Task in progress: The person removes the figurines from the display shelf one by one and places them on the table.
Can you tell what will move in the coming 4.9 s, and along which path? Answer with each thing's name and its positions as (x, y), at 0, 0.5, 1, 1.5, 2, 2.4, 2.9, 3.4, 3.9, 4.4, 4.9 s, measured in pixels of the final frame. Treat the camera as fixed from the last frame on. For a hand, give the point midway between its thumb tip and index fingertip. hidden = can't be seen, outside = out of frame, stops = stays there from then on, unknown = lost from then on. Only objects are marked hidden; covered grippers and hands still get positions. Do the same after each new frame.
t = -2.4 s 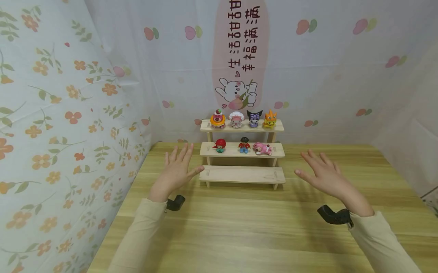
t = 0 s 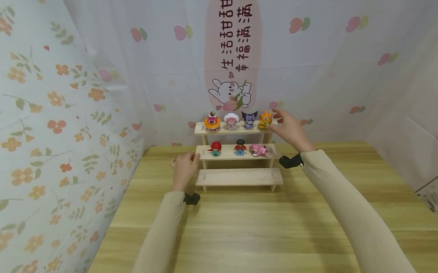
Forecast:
orange spiky-haired figurine: (266, 121) (265, 119) (269, 119) (278, 130) (285, 149) (289, 163) (291, 178) (288, 183) stops
right hand: (272, 118) (269, 117) (273, 118) (281, 130) (289, 150) (292, 164) (295, 179) (292, 184) (290, 182) (289, 162) (282, 137)

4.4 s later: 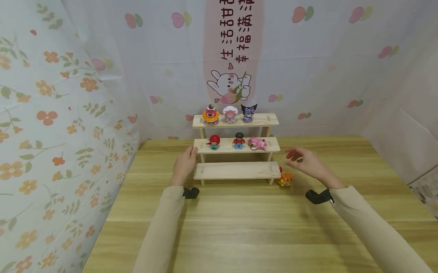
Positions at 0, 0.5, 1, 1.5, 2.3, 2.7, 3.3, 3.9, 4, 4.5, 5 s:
black and purple Kuromi figurine: (248, 113) (248, 113) (248, 113) (248, 113) (248, 113) (252, 113) (276, 113) (300, 140) (301, 148) (303, 171) (299, 176)
right hand: (288, 157) (282, 131) (276, 119) (269, 109) (258, 106) (262, 106) (288, 106) (312, 134) (313, 142) (314, 165) (310, 172)

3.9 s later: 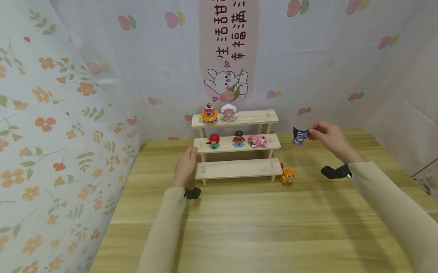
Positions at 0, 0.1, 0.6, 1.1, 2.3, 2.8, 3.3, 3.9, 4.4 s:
black and purple Kuromi figurine: (300, 136) (301, 144) (303, 167) (300, 173) stops
right hand: (311, 130) (313, 138) (314, 162) (311, 169) (303, 152) (289, 140) (272, 127) (257, 114) (242, 107)

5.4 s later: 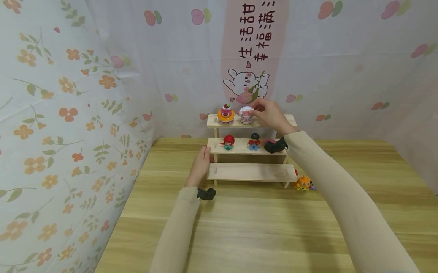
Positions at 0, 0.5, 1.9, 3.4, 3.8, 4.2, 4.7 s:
pink figurine with white bonnet: (246, 114) (261, 115) (344, 157) (343, 185) (339, 185) stops
right hand: (253, 111) (268, 111) (347, 153) (345, 180) (342, 173) (329, 158) (310, 145)

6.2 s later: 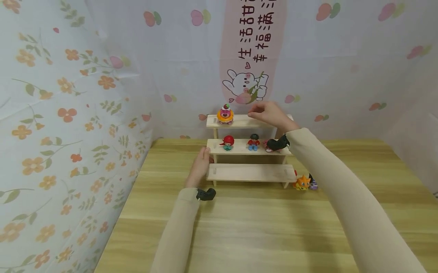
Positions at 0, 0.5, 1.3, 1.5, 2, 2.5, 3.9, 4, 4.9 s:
bear figurine in orange cake costume: (225, 115) (225, 115) (225, 115) (226, 115) (239, 121) (254, 130) (270, 149) (271, 153) (292, 189)
right hand: (251, 114) (235, 109) (229, 106) (230, 106) (244, 112) (259, 121) (275, 141) (276, 145) (296, 182)

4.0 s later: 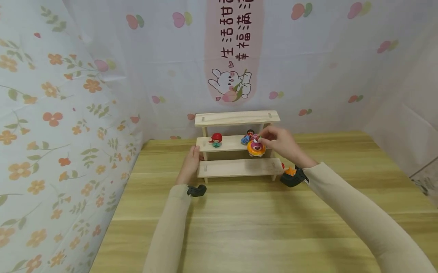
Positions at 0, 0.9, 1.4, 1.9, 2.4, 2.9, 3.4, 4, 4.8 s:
bear figurine in orange cake costume: (256, 147) (278, 181) stops
right hand: (261, 139) (282, 174) (284, 178) (284, 178) (282, 174) (278, 152) (269, 138) (267, 137) (274, 138)

